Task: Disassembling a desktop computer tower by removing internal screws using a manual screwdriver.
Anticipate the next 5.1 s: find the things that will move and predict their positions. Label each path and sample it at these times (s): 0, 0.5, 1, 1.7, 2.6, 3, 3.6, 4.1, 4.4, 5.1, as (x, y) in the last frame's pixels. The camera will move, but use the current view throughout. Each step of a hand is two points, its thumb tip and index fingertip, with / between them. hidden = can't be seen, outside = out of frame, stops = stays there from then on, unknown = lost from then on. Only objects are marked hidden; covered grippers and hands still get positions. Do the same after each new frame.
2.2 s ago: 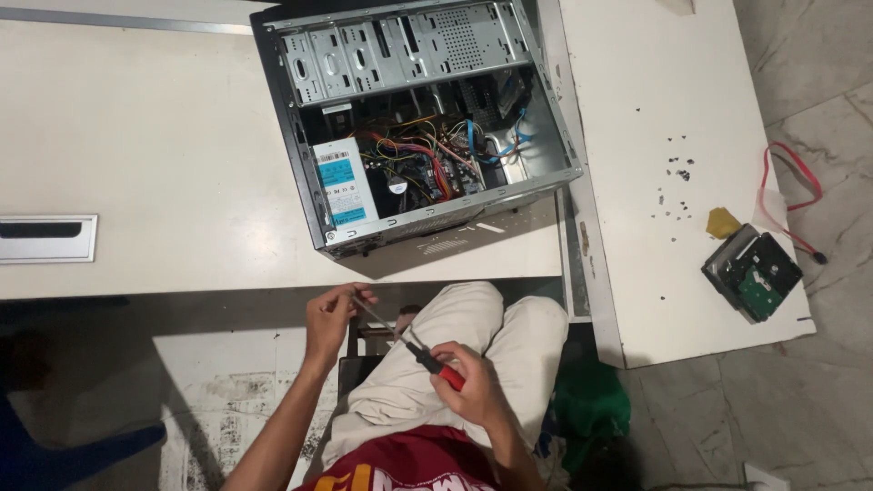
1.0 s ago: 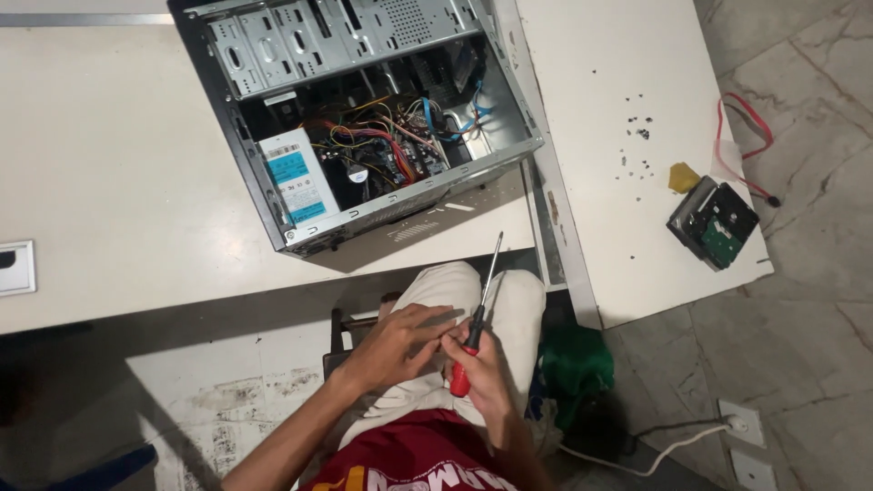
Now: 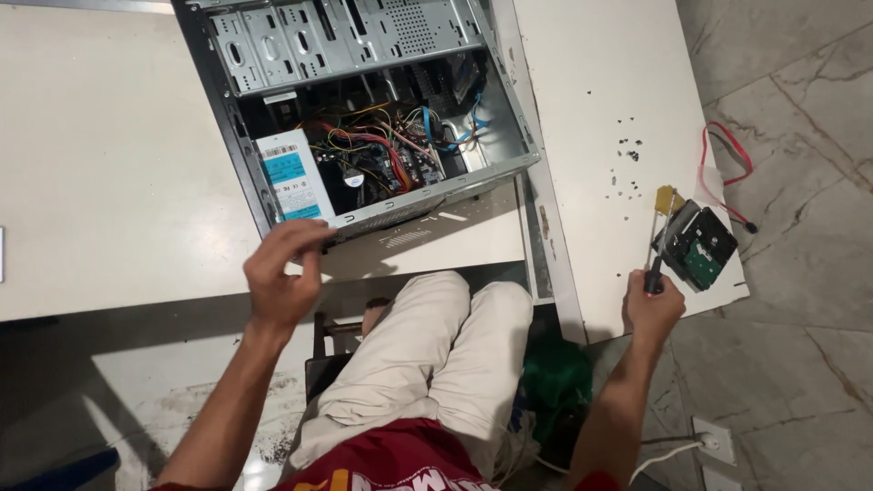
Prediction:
red and black handled screwdriver: (659, 255) (646, 242) (649, 241) (650, 243) (654, 247) (643, 247) (645, 246) (536, 218) (509, 223) (351, 113)
left hand: (313, 235)/(335, 231) (290, 180)/(276, 139) (311, 181)/(287, 126) (312, 162)/(294, 127) (315, 153)/(290, 133) (319, 150)/(290, 132) (317, 152)/(292, 131) (308, 149)/(296, 135) (312, 155)/(329, 165) (337, 178)/(330, 161)
right hand: (638, 272)/(647, 276) (628, 264)/(639, 265) (631, 262)/(636, 267) (631, 262)/(637, 268) (624, 266)/(628, 274) (609, 270)/(620, 269) (617, 268)/(620, 267) (507, 254)/(509, 248) (483, 257)/(482, 254) (356, 180)/(365, 164)

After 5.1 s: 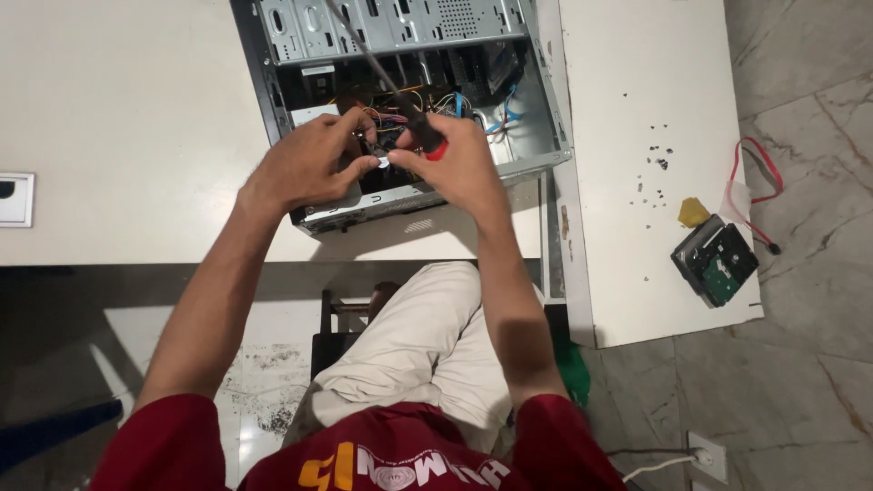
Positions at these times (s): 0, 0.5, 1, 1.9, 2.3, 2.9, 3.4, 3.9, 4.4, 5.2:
red and black handled screwdriver: (396, 93) (372, 81) (413, 107) (449, 217) (450, 216) (457, 213) (456, 217) (457, 218) (454, 227) (474, 229)
left hand: (371, 158)/(365, 139) (366, 153)/(364, 145) (364, 153)/(363, 153) (365, 151)/(363, 157) (365, 154)/(363, 161) (365, 158)/(367, 161) (365, 163)/(372, 161) (371, 165)/(371, 162) stops
right hand: (391, 161)/(402, 147) (372, 157)/(392, 142) (417, 167)/(428, 138) (461, 247)/(458, 223) (468, 246)/(464, 222) (481, 244)/(491, 229) (487, 243)/(489, 247) (486, 243)/(485, 242) (479, 253)/(472, 247) (495, 256)/(488, 266)

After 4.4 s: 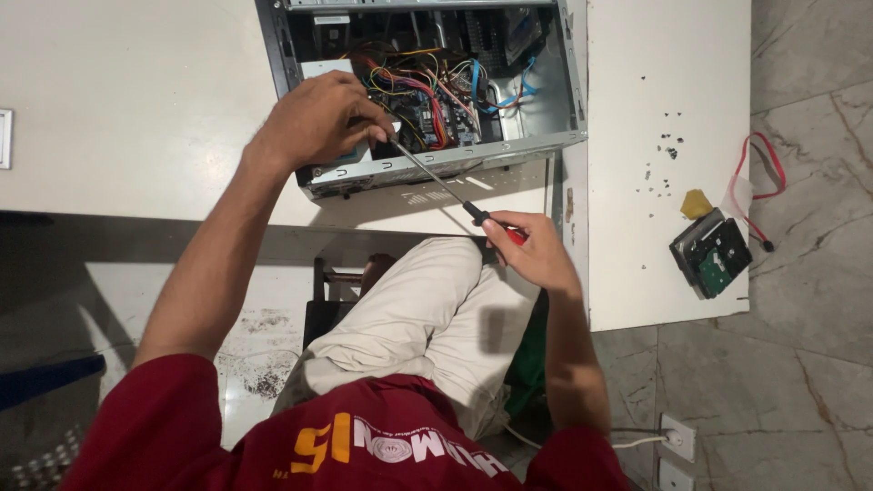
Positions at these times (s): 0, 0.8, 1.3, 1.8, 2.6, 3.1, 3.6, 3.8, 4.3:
red and black handled screwdriver: (462, 202) (483, 205) (518, 217) (489, 245) (418, 242) (453, 261) (604, 248) (656, 231) (700, 160)
left hand: (380, 138)/(384, 131) (384, 140)/(380, 134) (382, 139)/(377, 134) (384, 138)/(376, 132) (382, 136)/(374, 133) (368, 143)/(373, 148) (370, 143)/(357, 149) (371, 144)/(357, 152) (377, 147)/(375, 154)
right hand: (487, 230)/(479, 224) (502, 234)/(494, 244) (524, 249)/(513, 243) (489, 274)/(482, 271) (428, 269)/(429, 264) (460, 289)/(457, 285) (587, 271)/(585, 268) (635, 242)/(635, 247) (676, 182)/(678, 180)

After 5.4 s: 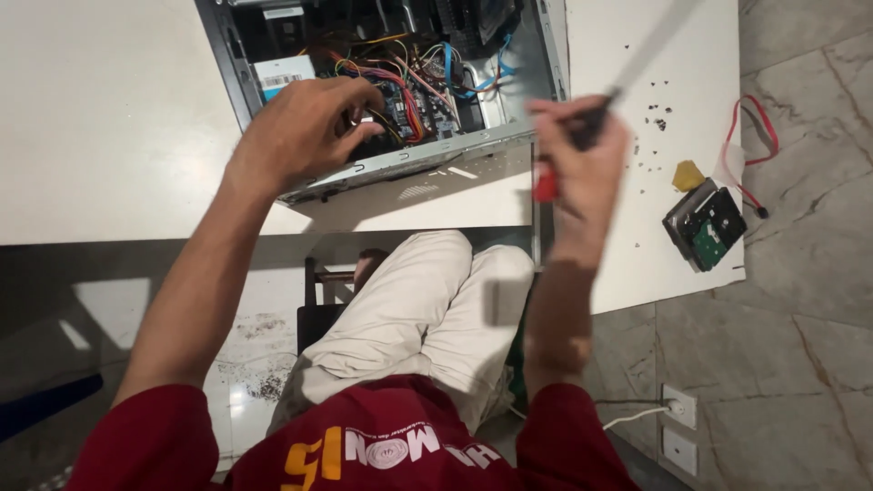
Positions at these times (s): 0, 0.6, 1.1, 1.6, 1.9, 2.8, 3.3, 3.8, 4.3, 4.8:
red and black handled screwdriver: (614, 93) (431, 60) (427, 65) (437, 162) (462, 171) (451, 173) (436, 189) (436, 190) (430, 201) (426, 198)
left hand: (375, 126)/(375, 110) (375, 106)/(368, 81) (369, 118)/(370, 105) (358, 108)/(354, 105) (362, 109)/(367, 113) (360, 97)/(363, 97) (361, 95)/(365, 101) (368, 99)/(367, 107) (369, 109)/(366, 116) (368, 107)/(365, 111)
right hand: (545, 118)/(564, 111) (387, 107)/(409, 105) (384, 113)/(405, 110) (440, 193)/(439, 154) (445, 197)/(454, 172) (444, 199)/(448, 169) (436, 216)/(436, 186) (437, 215)/(438, 188) (434, 230)/(428, 209) (437, 236)/(436, 206)

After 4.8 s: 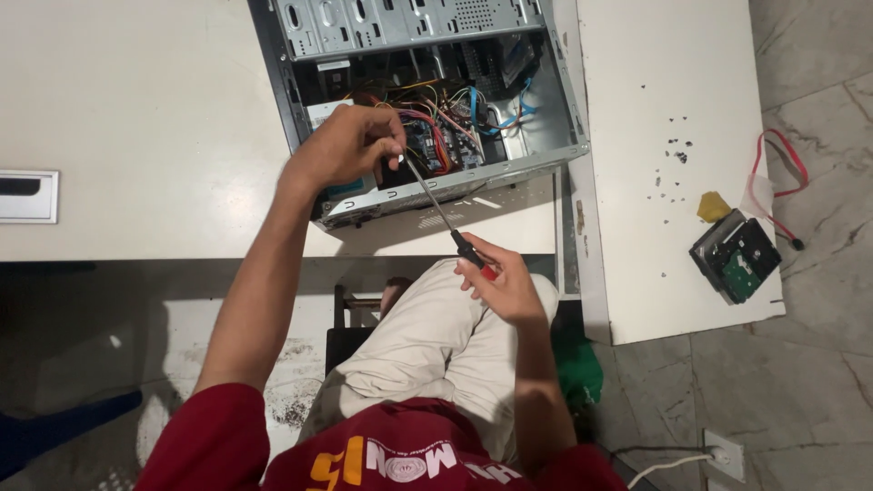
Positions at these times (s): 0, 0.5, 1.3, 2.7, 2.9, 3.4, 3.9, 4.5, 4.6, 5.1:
red and black handled screwdriver: (452, 229) (451, 230) (446, 281) (390, 294) (388, 294) (374, 311) (369, 331) (360, 322) (357, 321) (373, 319)
left hand: (403, 149)/(400, 152) (405, 152)/(403, 155) (386, 160)/(401, 129) (359, 119)/(333, 111) stops
right hand: (462, 265)/(461, 237) (464, 261)/(459, 243) (455, 317)/(450, 290) (402, 329)/(399, 303) (401, 329)/(400, 303) (384, 345)/(376, 351) (383, 353)/(369, 362) (376, 354)/(355, 360) (379, 346)/(352, 358) (400, 349)/(381, 358)

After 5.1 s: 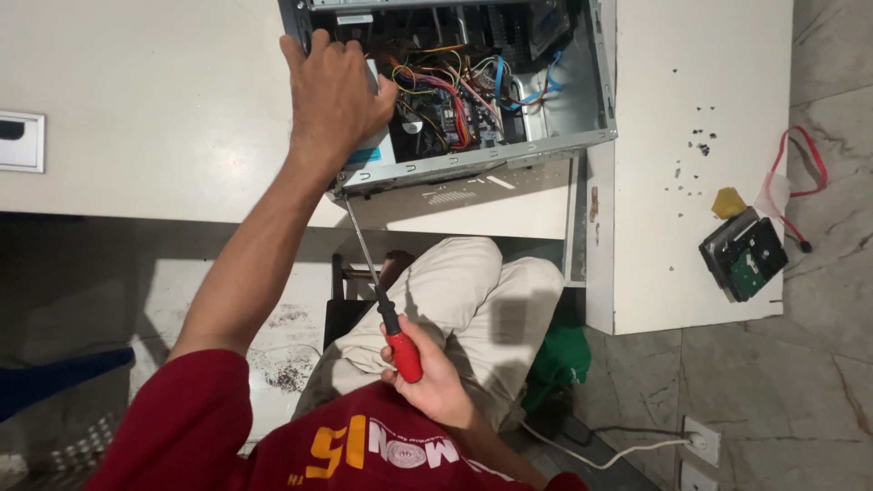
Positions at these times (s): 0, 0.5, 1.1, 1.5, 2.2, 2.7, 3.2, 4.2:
right hand: (406, 321)/(385, 329) (398, 331)/(383, 341) (404, 334)/(385, 339) (398, 338)/(379, 344) (395, 341)/(390, 338) (396, 343)/(389, 332) (399, 330)/(385, 340) (415, 328)/(381, 335)

